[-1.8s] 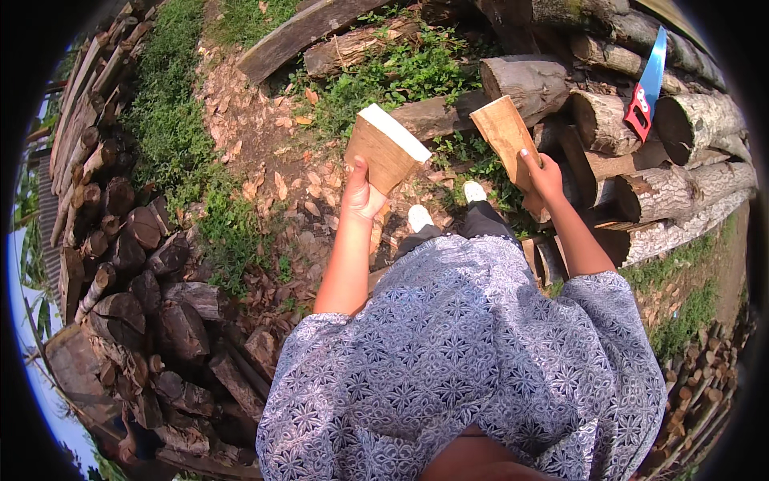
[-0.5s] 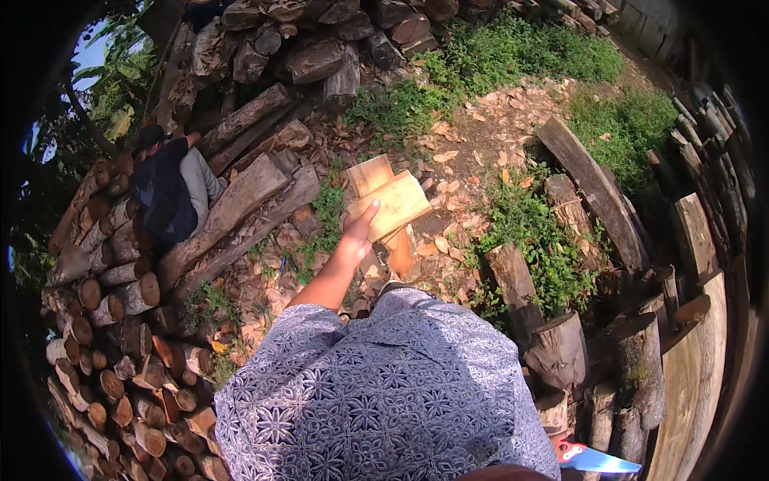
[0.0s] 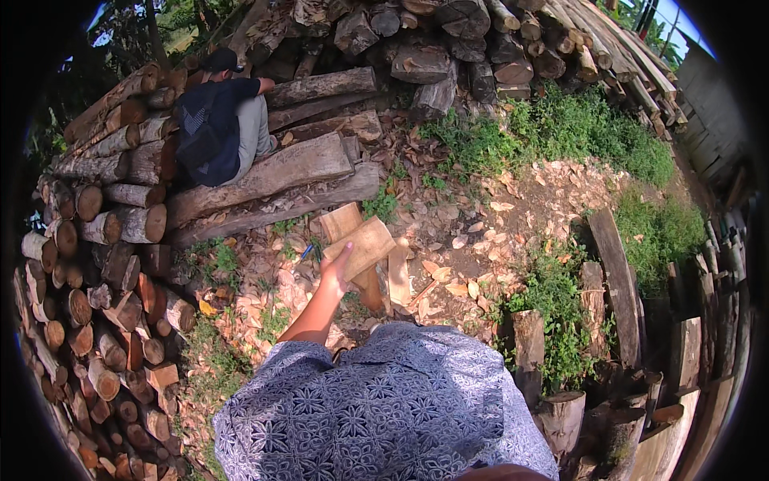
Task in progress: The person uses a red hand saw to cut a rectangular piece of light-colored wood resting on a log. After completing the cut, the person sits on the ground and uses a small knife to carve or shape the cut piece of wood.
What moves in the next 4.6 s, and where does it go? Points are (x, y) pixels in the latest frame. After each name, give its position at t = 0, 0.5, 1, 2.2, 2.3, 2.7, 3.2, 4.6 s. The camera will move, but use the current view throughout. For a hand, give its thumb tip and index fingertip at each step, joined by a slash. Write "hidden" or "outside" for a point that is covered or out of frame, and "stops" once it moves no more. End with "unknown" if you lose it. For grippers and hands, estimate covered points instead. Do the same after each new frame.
red-handled hand saw: (618, 450) (670, 324) (480, 203) (358, 180) (341, 185) (301, 200) (267, 203) (271, 253)
short light wood block: (359, 249) (306, 271) (285, 350) (308, 376) (288, 373) (331, 381) (441, 330) (430, 349)
long light wood plank: (357, 261) (305, 281) (302, 356) (321, 380) (301, 376) (344, 376) (445, 306) (432, 335)
left hand: (351, 245)/(350, 242) (293, 273)/(292, 271) (280, 353)/(277, 353) (306, 386)/(306, 392) (286, 381)/(287, 388) (327, 389)/(333, 395) (440, 338)/(454, 334) (430, 354)/(440, 358)
right hand: (611, 458)/(605, 468) (628, 307)/(629, 318) (498, 210)/(501, 215) (379, 164)/(387, 172) (364, 166)/(373, 173) (311, 182)/(326, 185) (275, 201)/(284, 196) (293, 243)/(289, 237)

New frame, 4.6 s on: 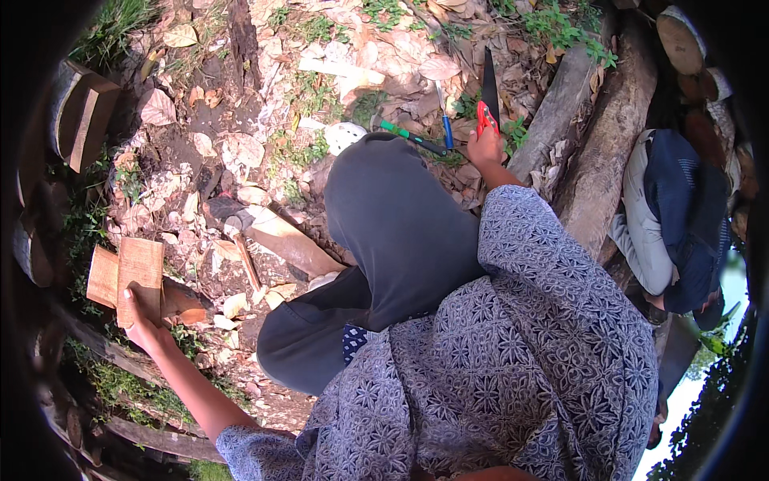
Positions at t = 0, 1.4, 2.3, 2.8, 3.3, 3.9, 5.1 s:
red-handled hand saw: (488, 96) (495, 149) (507, 119) (460, 189) stops
short light wood block: (141, 280) hidden hidden (232, 409) (256, 269) (287, 252) (298, 254)
blue-handled chisel: (447, 125) hidden hidden hidden (471, 97) (287, 242) (319, 240)
left hand: (127, 291)/(126, 287) (356, 375)/(356, 376) (319, 411)/(319, 413) (267, 439)/(260, 437) (267, 288)/(248, 290) (309, 269)/(271, 262) (315, 262)/(297, 258)
right hand: (468, 135)/(479, 136) (447, 133)/(450, 125) (454, 128)/(462, 121) (439, 117)/(445, 113) (454, 64)/(451, 67) (304, 233)/(279, 229) (330, 231)/(317, 229)

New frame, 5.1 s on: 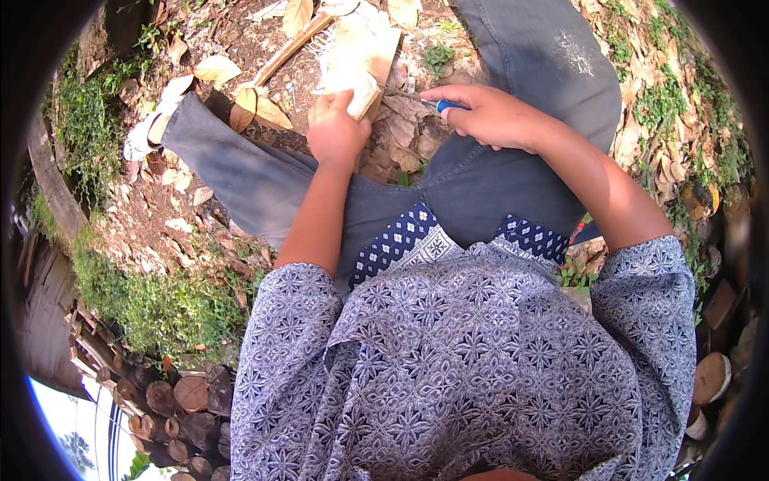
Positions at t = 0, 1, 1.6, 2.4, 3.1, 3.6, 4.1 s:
short light wood block: (357, 93) (352, 77) (359, 86) (360, 91) (359, 95) (354, 89) (349, 90)
blue-handled chisel: (440, 105) (411, 81) (420, 86) (426, 95) (426, 98) (438, 95) (405, 26)
left hand: (358, 117)/(351, 94) (360, 113)/(351, 91) (361, 113)/(353, 91) (372, 111)/(336, 80) (376, 118)/(328, 77) (364, 97)/(339, 81) (359, 98)/(332, 97)
right hand: (446, 115)/(427, 97) (423, 88)/(411, 76) (432, 97)/(418, 84) (426, 106)/(415, 88) (431, 107)/(421, 92) (425, 105)/(416, 84) outside/(375, 13)

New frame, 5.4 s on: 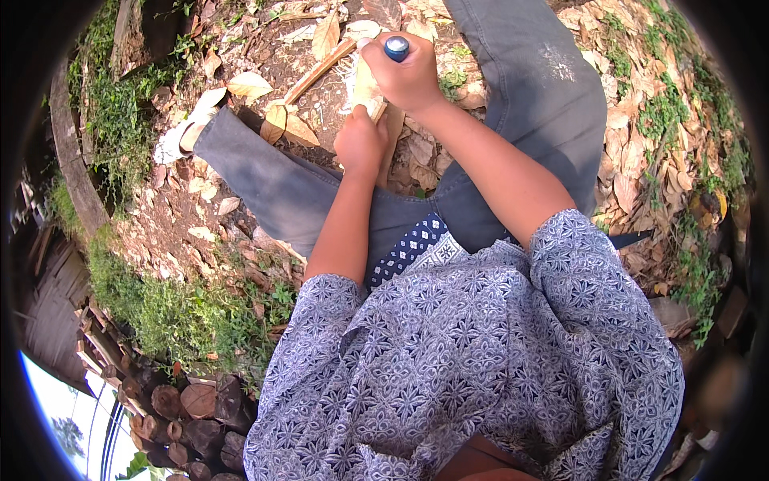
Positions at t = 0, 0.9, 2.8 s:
short light wood block: (368, 102) (365, 98) (369, 136)
blue-handled chisel: (392, 60) (394, 57) (341, 74)
left hand: (384, 119)/(364, 121) (383, 117)/(360, 119) (366, 83)/(361, 70)
right hand: (359, 37)/(381, 63) (368, 41)/(382, 63) (551, 188)/(555, 181)

